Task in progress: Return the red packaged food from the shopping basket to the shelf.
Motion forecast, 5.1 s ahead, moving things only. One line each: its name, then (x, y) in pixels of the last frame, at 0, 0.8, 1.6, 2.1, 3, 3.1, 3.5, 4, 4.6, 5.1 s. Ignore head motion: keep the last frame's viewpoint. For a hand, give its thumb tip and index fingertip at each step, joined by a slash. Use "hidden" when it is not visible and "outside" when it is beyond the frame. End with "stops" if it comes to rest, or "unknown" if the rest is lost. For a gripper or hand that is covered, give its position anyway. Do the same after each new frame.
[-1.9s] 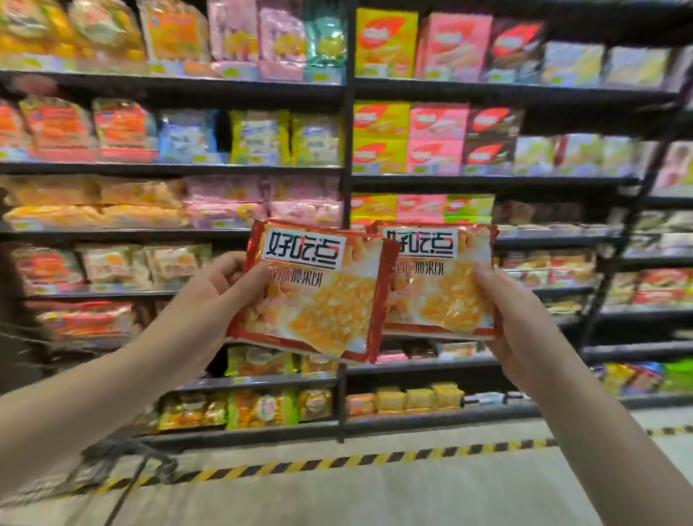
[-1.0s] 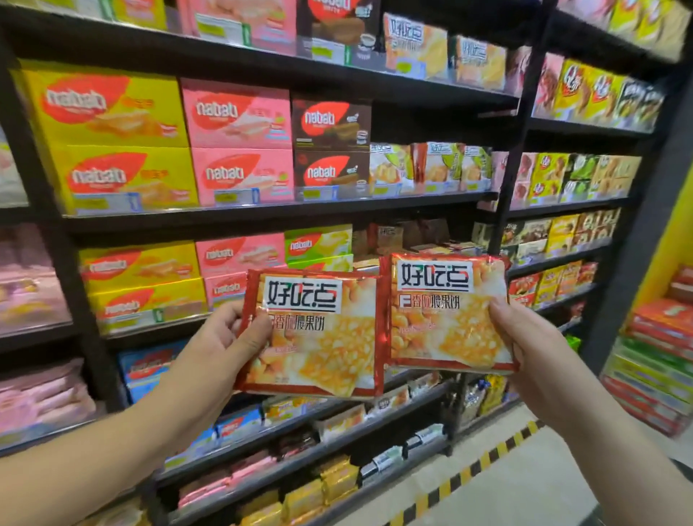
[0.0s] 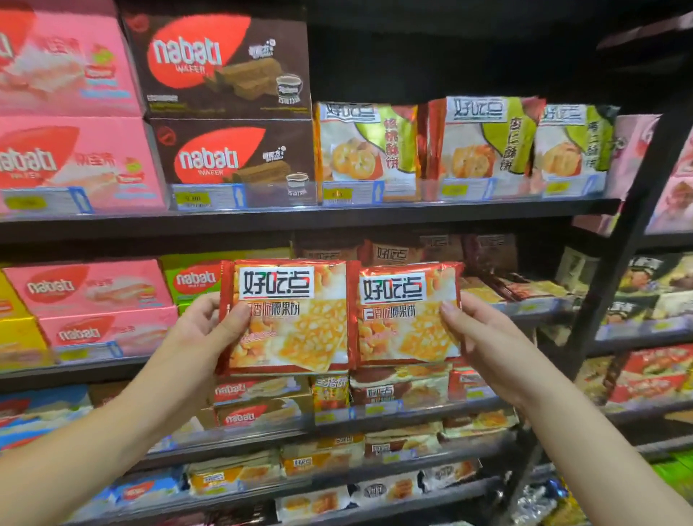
red cashew cracker packet: (286, 316) (336, 291) (331, 280) (342, 281) (408, 265) (415, 264) (413, 258) (405, 256) (409, 251) (409, 251)
red cashew cracker packet: (407, 313) (362, 260) (328, 253) (327, 250) (329, 261) stops
left hand: (249, 305)/(255, 298) (303, 288)/(291, 284) (295, 278)/(283, 275) (309, 278)/(297, 276) (378, 263)/(367, 264) (386, 263)/(380, 263) (387, 269)/(385, 280) (379, 279)/(378, 289) (387, 275)/(376, 276) (350, 301)/(337, 267)
right hand: (441, 306)/(427, 297) (386, 262)/(393, 270) (369, 280)/(368, 284) (373, 290)/(374, 291) (430, 267)/(429, 256) (435, 263)/(435, 255) (428, 260)/(429, 253) (418, 258)/(421, 252) (431, 263)/(444, 273) (378, 295)/(368, 266)

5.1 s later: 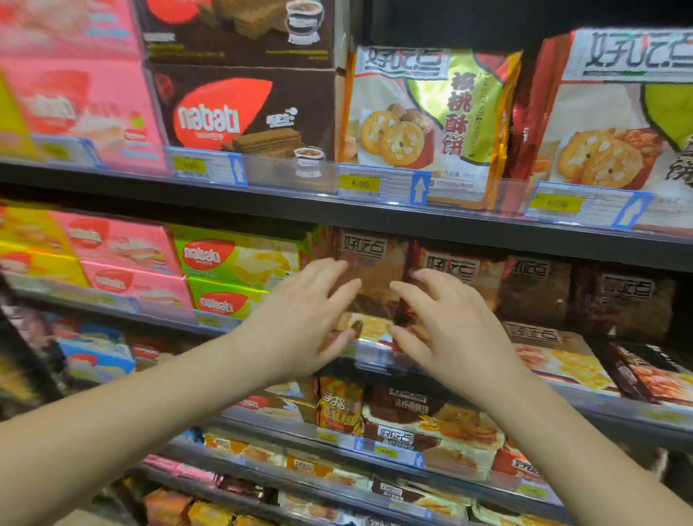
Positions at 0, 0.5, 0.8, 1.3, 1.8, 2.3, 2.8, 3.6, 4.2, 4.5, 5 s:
left hand: (353, 330)/(353, 279) (44, 492)/(54, 418) outside unknown
right hand: (395, 332)/(396, 287) (126, 427)/(122, 368) outside unknown

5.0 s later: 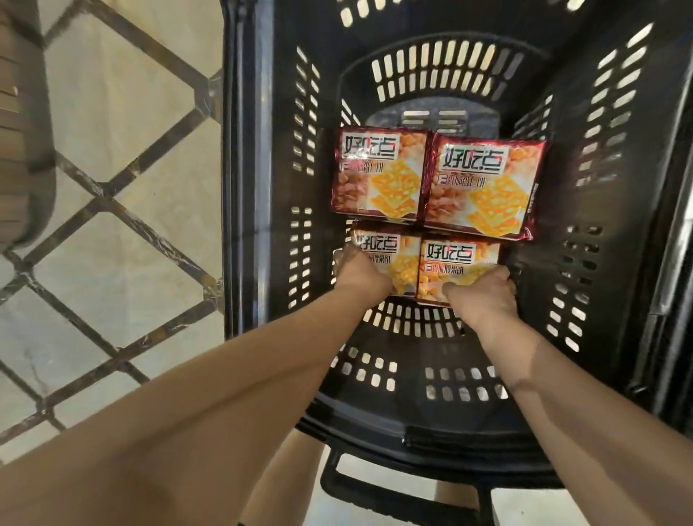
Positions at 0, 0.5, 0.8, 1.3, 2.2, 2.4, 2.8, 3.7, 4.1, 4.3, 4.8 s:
red cashew cracker packet: (386, 261) (386, 274) (390, 285) hidden hidden hidden hidden hidden hidden hidden hidden
red cashew cracker packet: (458, 270) (446, 288) (459, 296) hidden hidden hidden hidden hidden hidden hidden hidden
left hand: (392, 279)/(355, 247) (382, 279)/(361, 264) (385, 287)/(370, 268) unknown
right hand: (443, 285)/(494, 271) (443, 292)/(473, 284) (460, 295)/(480, 286) unknown

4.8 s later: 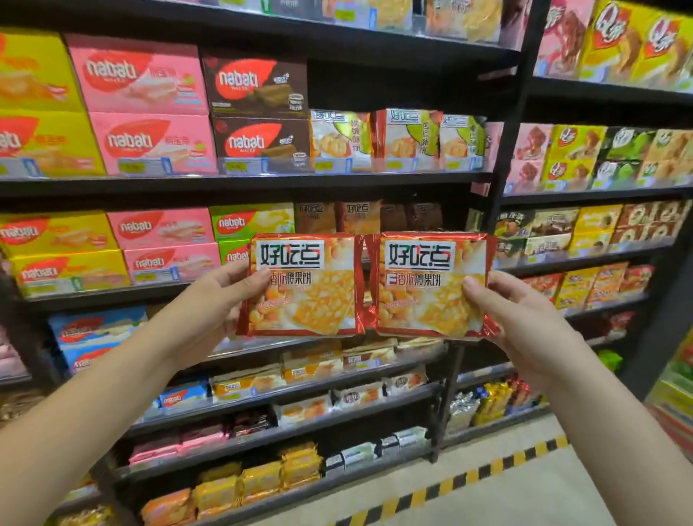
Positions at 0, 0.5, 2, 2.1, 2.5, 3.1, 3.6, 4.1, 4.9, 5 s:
red cashew cracker packet: (302, 286) (328, 243) (310, 223) (310, 223) (309, 223) (312, 224) (334, 219) (370, 217) stops
red cashew cracker packet: (431, 284) (404, 228) (339, 206) (337, 209) (334, 213) (328, 214) (344, 193) stops
left hand: (271, 273)/(281, 265) (310, 235)/(311, 233) (298, 216)/(294, 217) (297, 216)/(294, 217) (297, 216)/(294, 216) (300, 217)/(296, 217) (319, 215)/(318, 215) (355, 219)/(353, 214) (358, 224)/(347, 215) (359, 225)/(348, 215)
right hand: (464, 279)/(455, 274) (419, 230)/(413, 228) (346, 215)/(352, 219) (343, 220)/(349, 222) (342, 228)/(344, 231) (338, 230)/(341, 232) (357, 207)/(353, 212) (383, 218)/(389, 216) (380, 224)/(385, 222) (380, 225)/(385, 222)

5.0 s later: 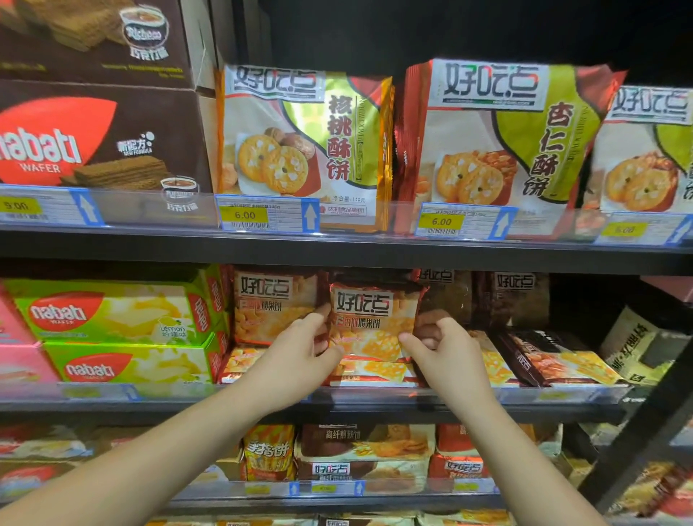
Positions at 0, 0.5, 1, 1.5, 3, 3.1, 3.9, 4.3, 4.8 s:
left hand: (344, 339)/(333, 303) (340, 344)/(330, 304) (341, 360)/(330, 310) (352, 363)/(338, 312) outside unknown
right hand: (402, 332)/(414, 327) (404, 335)/(419, 331) (404, 334)/(418, 327) (402, 330)/(411, 314) outside outside unknown

